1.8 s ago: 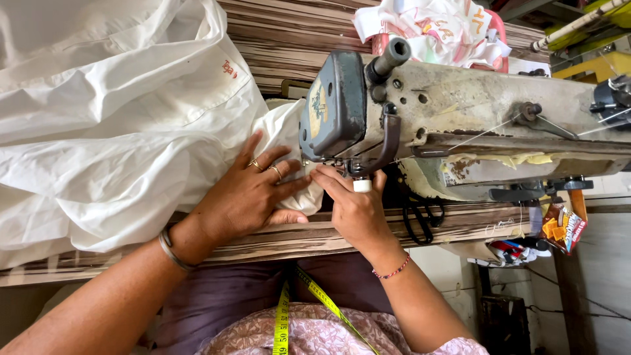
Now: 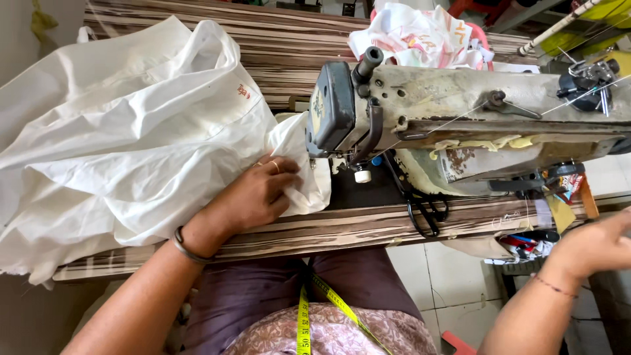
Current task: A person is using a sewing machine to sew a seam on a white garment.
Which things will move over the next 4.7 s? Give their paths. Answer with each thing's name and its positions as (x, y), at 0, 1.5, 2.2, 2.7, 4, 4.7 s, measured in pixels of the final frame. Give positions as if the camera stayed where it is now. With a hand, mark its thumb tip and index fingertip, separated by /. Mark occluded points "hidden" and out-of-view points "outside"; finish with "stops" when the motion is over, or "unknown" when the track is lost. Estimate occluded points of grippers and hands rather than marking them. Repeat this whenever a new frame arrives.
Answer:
white shirt with red logo: (158, 148) (160, 170) (161, 165) (169, 154) (170, 155) (164, 148)
left hand: (285, 193)/(300, 181) (314, 270)/(318, 214) (311, 272)/(318, 219) (312, 264)/(309, 212) (315, 253)/(316, 204) (311, 237)/(316, 193)
right hand: (615, 191)/(630, 192) (320, 250)/(332, 250) (332, 187)/(312, 178) (331, 240)/(319, 234) (333, 181)/(313, 175) (335, 183)/(314, 176)

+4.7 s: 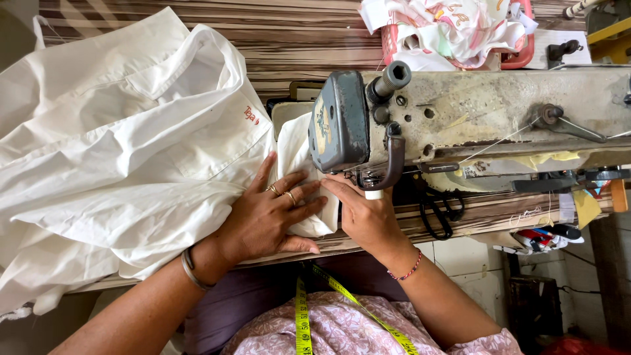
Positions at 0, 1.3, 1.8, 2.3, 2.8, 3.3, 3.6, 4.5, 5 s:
white shirt with red logo: (153, 158) (140, 163) (153, 182) (154, 180) (153, 178) (146, 173) (145, 167) (145, 157) (142, 152)
left hand: (320, 250)/(326, 200) (308, 223)/(306, 216) (317, 253)/(308, 227) (322, 256)/(325, 228) (324, 269)/(325, 230) (323, 252)/(325, 215) (326, 245)/(326, 204) (329, 239)/(326, 192) (328, 231)/(322, 182)
right hand: (346, 188)/(323, 181) (329, 199)/(317, 198) (333, 238)/(327, 242) (336, 245)/(332, 250) (331, 231)/(327, 208) (333, 217)/(327, 196) (336, 206)/(326, 185) (339, 191)/(323, 177) (352, 191)/(326, 176)

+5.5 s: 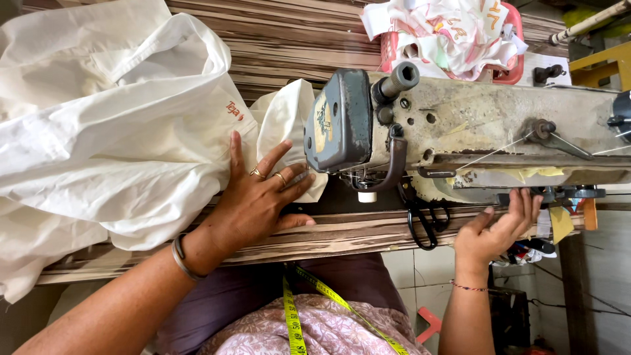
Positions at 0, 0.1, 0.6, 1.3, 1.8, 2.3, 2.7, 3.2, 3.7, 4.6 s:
white shirt with red logo: (133, 133) (131, 135) (124, 135) (126, 136) (120, 147) (120, 185) (116, 182) (111, 188) (94, 202) (87, 221)
large black scissors: (416, 207) (416, 207) (416, 207) (416, 207) (416, 207) (416, 207) (439, 210) (423, 228) (401, 253) (372, 245)
small black thread snips: hidden hidden hidden hidden hidden (409, 181) (402, 167) (363, 212) (342, 237) (300, 213)
left hand: (315, 222)/(313, 177) (315, 222)/(312, 176) (313, 220)/(312, 176) (313, 204)/(314, 174) (308, 202)/(306, 186) (292, 264)/(288, 249) (305, 236)/(309, 206) (307, 243)/(308, 192) (287, 249)/(270, 182) (245, 273)/(261, 238)
right hand: (495, 214)/(514, 192) (493, 214)/(514, 192) (500, 223)/(530, 191) outside outside unknown

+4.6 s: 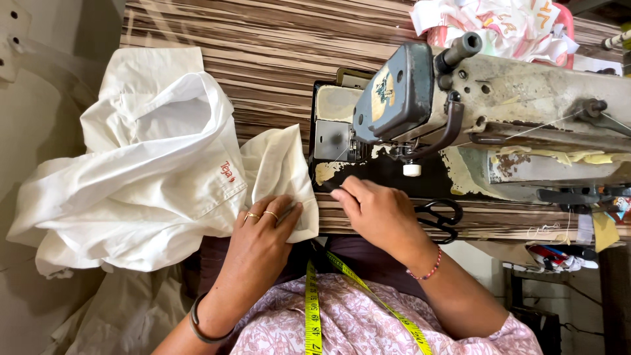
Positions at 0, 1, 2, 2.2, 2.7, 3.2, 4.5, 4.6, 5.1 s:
white shirt with red logo: (158, 173) (157, 176) (157, 170) (158, 173) (162, 176) (180, 171) (165, 179) stops
large black scissors: (409, 212) (418, 198) stops
small black thread snips: (337, 187) (346, 175) (349, 179) (345, 166) (380, 176) hidden (326, 183) stops
left hand: (283, 239)/(300, 206) (284, 233)/(300, 213) (273, 228)/(290, 209) (274, 218)/(282, 209) (289, 166)/(289, 166) (290, 166)/(288, 169) (298, 160)/(298, 164) stops
right hand: (337, 193)/(352, 198) (340, 185)/(359, 195) (346, 186)/(366, 188) (339, 173)/(354, 180) (381, 175)/(386, 171) (441, 150)/(444, 175) (313, 185)/(327, 180) (310, 184)/(325, 178) (309, 184)/(325, 184)

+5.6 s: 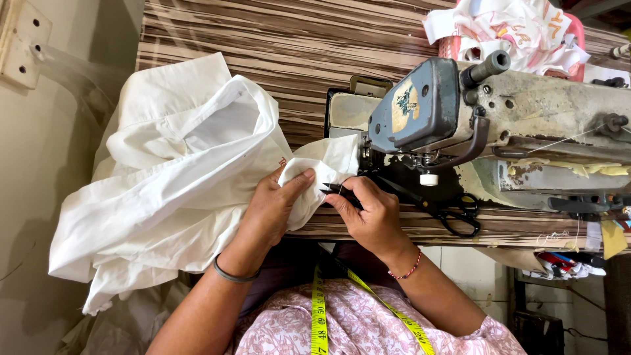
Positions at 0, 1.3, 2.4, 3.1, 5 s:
white shirt with red logo: (187, 182) (207, 181) (208, 186) (209, 187) (245, 229)
small black thread snips: (341, 191) (418, 217) (363, 218) (359, 216) (490, 166)
left hand: (316, 172)/(314, 171) (369, 259)/(356, 228) (344, 220)/(346, 217) (346, 226)/(350, 226) outside
right hand: (328, 190)/(342, 192) (395, 202)/(396, 202) (352, 227)/(367, 215) (349, 222)/(364, 217) (461, 279)/(451, 278)

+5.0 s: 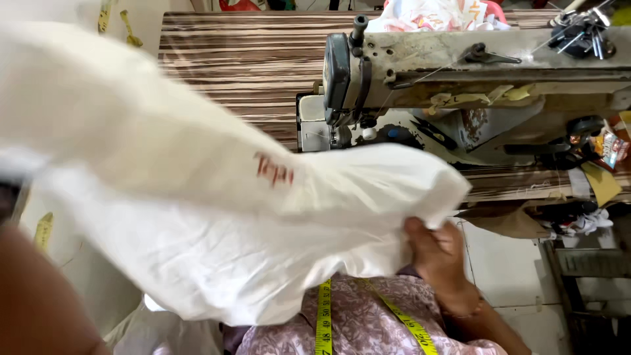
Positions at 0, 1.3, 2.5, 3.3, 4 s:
white shirt with red logo: (217, 187) (223, 164) (197, 168) (195, 130) (231, 143)
left hand: (51, 32)/(53, 5) (320, 195)/(310, 167) (159, 234)/(155, 228) (228, 84)/(207, 51) (212, 75)/(220, 68)
right hand: (419, 226)/(412, 228) (378, 157)/(372, 169) (384, 181)/(381, 174) (271, 248)/(267, 247) (353, 250)/(357, 254)

